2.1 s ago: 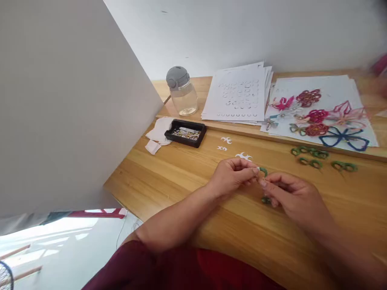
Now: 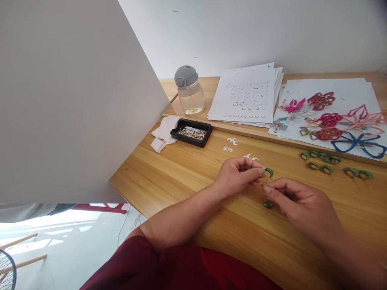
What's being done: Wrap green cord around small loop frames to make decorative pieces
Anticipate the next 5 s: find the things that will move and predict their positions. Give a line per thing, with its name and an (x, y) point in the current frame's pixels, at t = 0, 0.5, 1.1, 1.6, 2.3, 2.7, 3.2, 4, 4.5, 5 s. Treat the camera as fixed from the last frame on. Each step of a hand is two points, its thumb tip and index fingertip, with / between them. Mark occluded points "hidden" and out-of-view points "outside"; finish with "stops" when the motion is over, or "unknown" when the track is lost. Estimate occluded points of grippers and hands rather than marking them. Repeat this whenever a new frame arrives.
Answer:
small crescent loop frame wrapped in green cord: (269, 172) (277, 193) (268, 171) (268, 171) (274, 184) (271, 177) (270, 177) (275, 188) (275, 189) (274, 179)
left hand: (272, 169)/(261, 170) (283, 195)/(271, 191) (274, 171)/(260, 170) (273, 168)/(260, 170) (284, 185)/(267, 182) (279, 177)/(264, 177) (281, 180)/(265, 178) (282, 191)/(267, 187) (279, 189)/(268, 187) (281, 181)/(268, 178)
right hand: (261, 188)/(263, 193) (278, 179)/(277, 181) (269, 186)/(268, 188) (270, 188)/(267, 188) (281, 179)/(280, 177) (276, 185)/(274, 183) (277, 184)/(276, 183) (278, 179)/(276, 179) (278, 178)/(277, 179) (270, 180)/(270, 185)

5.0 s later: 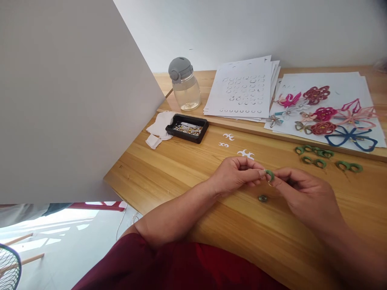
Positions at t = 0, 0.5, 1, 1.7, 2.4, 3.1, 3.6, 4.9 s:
small crescent loop frame wrapped in green cord: (270, 174) (265, 168) (270, 180) (271, 182) (263, 166) (271, 184) (271, 184) (263, 166)
left hand: (276, 175)/(264, 173) (271, 167)/(257, 167) (278, 181)/(263, 178) (278, 184)/(264, 181) (269, 166)/(257, 165) (276, 187)/(263, 183) (279, 188)/(264, 183) (264, 166)/(257, 167)
right hand: (266, 175)/(265, 179) (273, 179)/(272, 178) (276, 173)/(277, 171) (274, 173)/(272, 173) (258, 184)/(257, 186) (272, 173)/(272, 175) (272, 172)/(272, 174) (264, 183)/(262, 183)

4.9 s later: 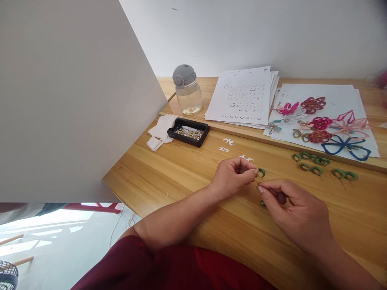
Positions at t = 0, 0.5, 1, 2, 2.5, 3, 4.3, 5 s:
small crescent loop frame wrapped in green cord: (262, 172) (270, 188) (272, 186) (269, 187) (271, 181) (263, 172) (263, 176) (265, 173)
left hand: (263, 172)/(255, 172) (280, 188)/(264, 184) (280, 184)/(265, 183) (279, 185)/(263, 184) (277, 179)/(262, 180) (263, 170)/(255, 171) (266, 176)/(256, 176) (268, 168)/(257, 172)
right hand: (263, 188)/(260, 188) (270, 179)/(267, 179) (272, 177)/(272, 178) (268, 177)/(269, 179) (268, 174)/(270, 177) (258, 189)/(257, 190) (269, 185)/(267, 184) (259, 185)/(257, 187)

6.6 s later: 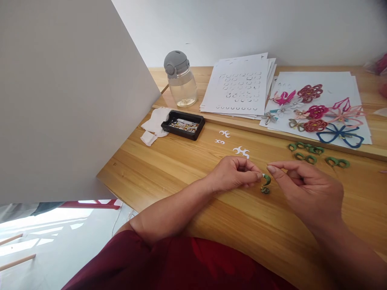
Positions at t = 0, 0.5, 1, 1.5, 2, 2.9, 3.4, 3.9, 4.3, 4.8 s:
small crescent loop frame wrapped in green cord: (267, 179) (267, 178) (260, 163) (265, 179) (259, 163) (262, 166) (266, 182) (268, 184) (264, 166) (268, 185)
left hand: (273, 179)/(258, 177) (273, 176)/(258, 176) (262, 161)/(252, 162) (272, 181)/(258, 177) (264, 162)/(252, 162) (266, 163)/(254, 165) (268, 182)/(259, 179) (268, 183)/(261, 181) (269, 169)/(256, 166) (269, 187)/(263, 182)
right hand: (271, 165)/(270, 164) (271, 165)/(269, 165) (250, 179)/(250, 181) (271, 169)/(270, 168) (251, 180)/(253, 184) (253, 177)/(256, 183) (272, 167)/(273, 169) (269, 166)/(269, 166) (255, 174)/(259, 180) (268, 171)/(266, 171)

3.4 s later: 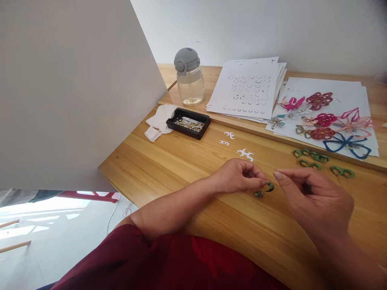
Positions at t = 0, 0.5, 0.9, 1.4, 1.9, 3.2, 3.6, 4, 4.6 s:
small crescent loop frame wrapped in green cord: (270, 186) (272, 189) (269, 170) (272, 190) (264, 167) (265, 172) (270, 182) stops
left hand: (273, 186)/(263, 183) (272, 188)/(265, 185) (275, 174)/(261, 170) (273, 192)/(266, 186) (271, 167)/(257, 165) (268, 173)/(257, 171) (278, 185)/(262, 180) stops
right hand: (278, 171)/(278, 174) (274, 171)/(274, 171) (259, 178)/(263, 184) (273, 175)/(270, 176) (257, 183)/(257, 185) (275, 175)/(274, 177) (274, 172)/(275, 173) stops

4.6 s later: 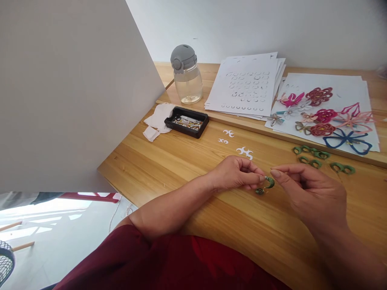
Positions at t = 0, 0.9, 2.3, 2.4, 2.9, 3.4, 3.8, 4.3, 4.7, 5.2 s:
small crescent loop frame wrapped in green cord: (270, 182) (265, 170) (271, 182) (271, 182) (263, 164) (269, 178) (269, 181) (270, 182) (267, 169) (265, 171)
left hand: (278, 185)/(263, 179) (274, 173)/(258, 170) (274, 184)/(263, 179) (275, 185)/(264, 179) (268, 164)/(255, 163) (277, 181)/(260, 176) (278, 184)/(261, 178) (276, 185)/(263, 180) (274, 170)/(259, 168) (272, 171)/(257, 168)
right hand: (272, 169)/(273, 170) (266, 178)/(264, 177) (271, 170)/(272, 173) (269, 170)/(269, 173) (255, 182)/(256, 185) (275, 169)/(275, 170) (272, 169)/(272, 171) (267, 170)/(268, 173) (261, 174)/(266, 180) (275, 174)/(273, 173)

